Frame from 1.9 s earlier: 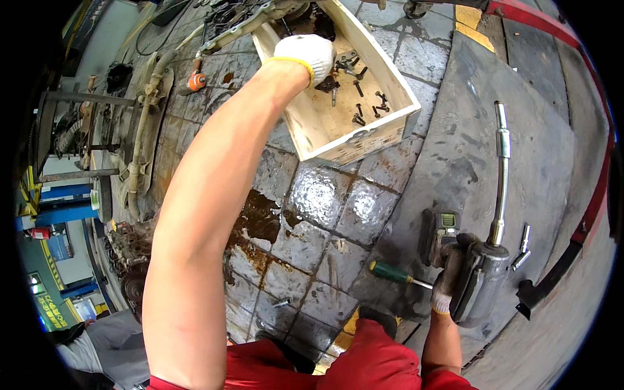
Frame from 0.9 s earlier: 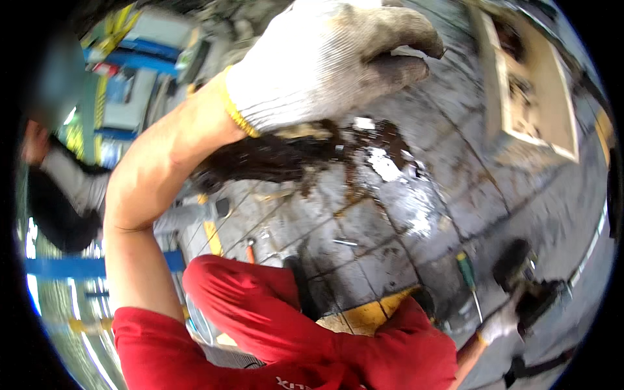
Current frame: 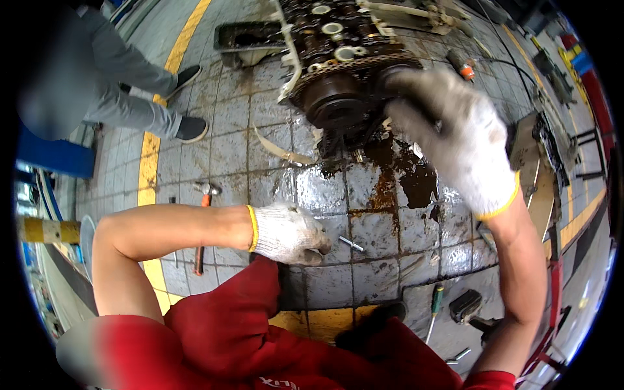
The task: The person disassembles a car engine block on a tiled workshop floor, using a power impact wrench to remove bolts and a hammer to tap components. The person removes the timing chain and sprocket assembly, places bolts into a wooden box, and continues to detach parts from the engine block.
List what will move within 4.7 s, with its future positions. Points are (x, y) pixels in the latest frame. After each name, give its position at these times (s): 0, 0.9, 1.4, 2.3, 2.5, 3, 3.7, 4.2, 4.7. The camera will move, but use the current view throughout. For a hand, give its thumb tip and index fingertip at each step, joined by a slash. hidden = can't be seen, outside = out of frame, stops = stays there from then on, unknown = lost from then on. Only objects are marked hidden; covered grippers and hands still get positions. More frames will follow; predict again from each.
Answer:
long black timing chain guide rail: hidden hidden (401, 149) (408, 150) (406, 153) (419, 149) (424, 149) (426, 149) (459, 128)
left hand: (316, 261)/(319, 247) (290, 238)/(290, 230) (293, 234)/(293, 224) (292, 241)/(292, 232) (288, 243)/(288, 233) stops
right hand: (403, 118)/(403, 84) (360, 65)/(353, 47) (374, 72)/(362, 56) (423, 142)/(423, 131) (418, 145)/(412, 139) (416, 152)/(411, 147) (437, 168)/(428, 151) (440, 173)/(432, 158) (455, 140)/(461, 133)

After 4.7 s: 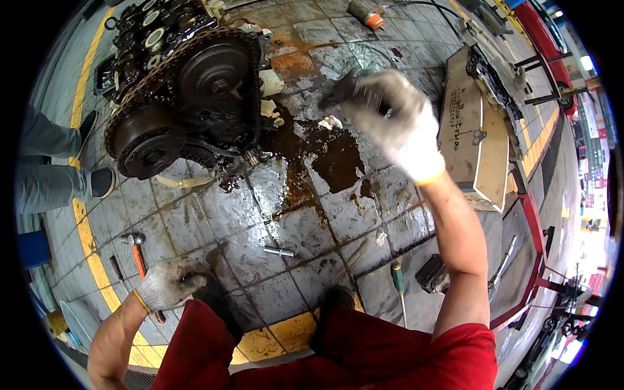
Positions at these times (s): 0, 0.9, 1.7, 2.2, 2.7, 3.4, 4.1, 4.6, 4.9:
long black timing chain guide rail: (349, 93) (509, 111) (500, 123) (495, 130) stops
oily metal timing chain: (257, 93) (257, 93) (257, 93) (257, 93) (257, 93) (257, 109) (258, 109) (220, 29) (226, 26)
left hand: (203, 283)/(205, 273) (220, 268)/(220, 260) (223, 265)/(222, 251) (188, 206)/(182, 199) (173, 175)/(177, 177) (143, 185)/(146, 183) (142, 183)/(144, 178) (164, 66)/(161, 32) (180, 57)/(174, 32)
right hand: (352, 109)/(358, 98) (526, 123)/(524, 116) (434, 95)/(442, 72) (282, 194)/(271, 169) (238, 200)/(242, 177) (257, 110)/(275, 92) (257, 115)/(269, 97) (271, 41)/(270, 11) (255, 41)/(250, 14)

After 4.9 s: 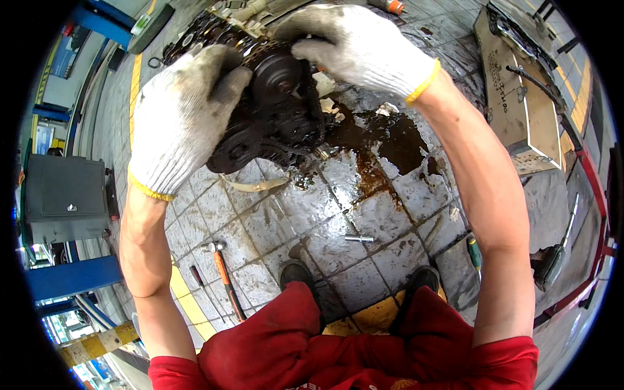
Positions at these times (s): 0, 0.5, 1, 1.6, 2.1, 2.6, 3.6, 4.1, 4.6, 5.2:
short chrome socket: (359, 238) (359, 238) (359, 238) (359, 238) (359, 238) (359, 238) (359, 238) (359, 238) (368, 248) (439, 258)
oily metal timing chain: (268, 44) (292, 31) (260, 58) (259, 61) (263, 55) (260, 57) (318, 116) stops
left hand: (240, 74)/(227, 57) (269, 49)/(255, 34) (233, 85)/(225, 70) (236, 86)/(227, 70) (240, 76)/(231, 65) (234, 80)/(226, 61) (338, 278)/(333, 264) (329, 242)/(341, 229) (354, 257)/(357, 238) (419, 264)/(418, 256)
right hand: (297, 50)/(284, 31) (325, 32)/(313, 19) (299, 51)/(286, 40) (295, 55)/(284, 42) (295, 53)/(285, 40) (291, 53)/(282, 41) (464, 222)/(462, 211) (433, 276)/(442, 272) (508, 259)/(499, 261) (449, 262)/(441, 249)

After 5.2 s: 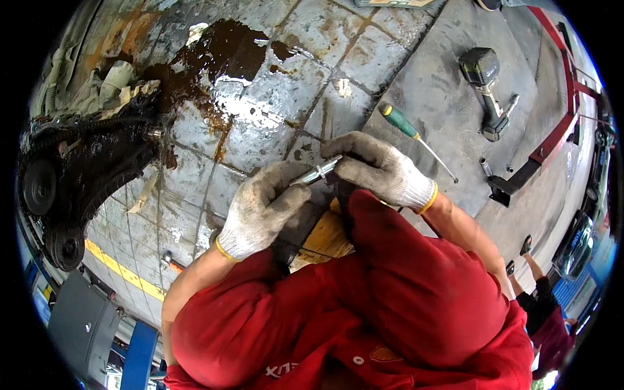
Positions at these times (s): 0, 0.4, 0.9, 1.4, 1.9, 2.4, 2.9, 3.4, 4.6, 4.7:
long chrome extension bar with socket: (510, 107) (510, 107) (510, 107) (510, 107) (510, 107) (510, 107) (501, 123) (493, 137) (496, 162) (502, 159)
short chrome socket: (318, 173) (269, 183) (113, 215) (105, 225) (105, 221) (124, 209) (155, 181) (157, 185) (205, 122) (215, 43)
left hand: (300, 190)/(302, 174) (261, 187)/(277, 168) (106, 221)/(117, 203) (97, 228)/(104, 213) (103, 223)/(102, 207) (117, 207)/(120, 194) (140, 177)/(158, 173) (151, 175)/(167, 171) (219, 134)/(215, 123) (232, 82)/(221, 51)
right hand: (340, 169)/(325, 153) (299, 205)/(291, 193) (266, 186)/(265, 186) (275, 179)/(273, 177) (413, 85)/(398, 86) (501, 101)/(507, 106) (480, 107)/(481, 107) (486, 142)/(482, 131) (468, 157)/(474, 139) (472, 155)/(478, 137)

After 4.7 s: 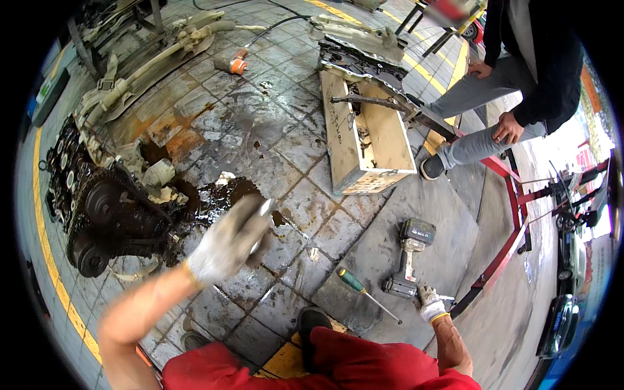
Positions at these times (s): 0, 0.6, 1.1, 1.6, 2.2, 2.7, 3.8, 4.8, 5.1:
cordless impact wrench: (408, 258) (408, 258) (408, 258) (406, 259) (233, 335) (167, 314) (167, 324) (162, 313) (149, 315)
long chrome extension bar with socket: (441, 297) (439, 279) (421, 285) stops
short chrome socket: (264, 212) (314, 250) (275, 332) (235, 333) (204, 298) (175, 254) (153, 267) (156, 254) (149, 256)
left hand: (263, 236)/(265, 217) (313, 262)/(306, 249) (277, 340)/(270, 325) (237, 348)/(231, 332) (191, 262)/(198, 273) (157, 214)/(178, 219) (142, 256)/(158, 263) (145, 252)/(156, 245) (144, 256)/(152, 249)
right hand: (416, 302)/(420, 287) (422, 293)/(424, 287) (403, 271)/(400, 265) (399, 267)/(397, 262) (264, 308)/(267, 290) (216, 294)/(223, 266) (180, 322)/(186, 297) (180, 306)/(178, 288) (174, 312)/(174, 289)

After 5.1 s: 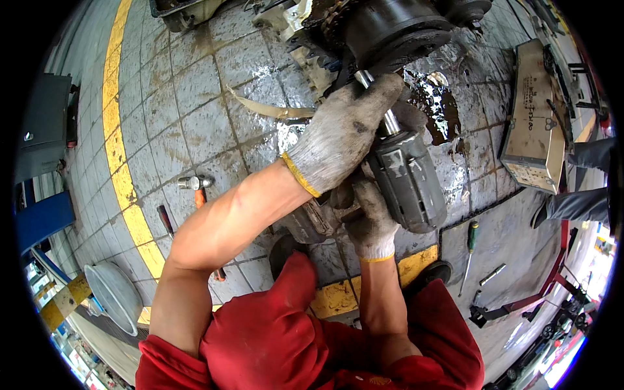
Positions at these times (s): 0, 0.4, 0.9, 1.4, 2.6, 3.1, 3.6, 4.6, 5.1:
cordless impact wrench: (392, 187) (371, 184) (456, 209) (516, 243) (496, 220) (499, 241) stops
short chrome socket: (377, 100) (367, 106) (427, 133) (520, 197) (511, 181) hidden hidden hidden (542, 217)
curved ribbed black chain guide: hidden hidden hidden hidden hidden (356, 82) (326, 86) (356, 124) (482, 150)
left hand: (391, 97)/(393, 96) (346, 85)/(365, 83) (335, 73)/(357, 72) (304, 62)/(348, 45) (297, 78)/(330, 68) (302, 63)/(360, 68) (298, 102)/(293, 96) (334, 143)/(323, 126) (481, 170)/(474, 149)
right hand: (358, 186)/(362, 156) (333, 197)/(327, 187) (420, 230)/(427, 190) (498, 243)/(517, 213) (500, 232)/(504, 224) (481, 192)/(486, 167) (367, 101)/(372, 94) (385, 145)/(390, 132) (496, 167)/(495, 157)

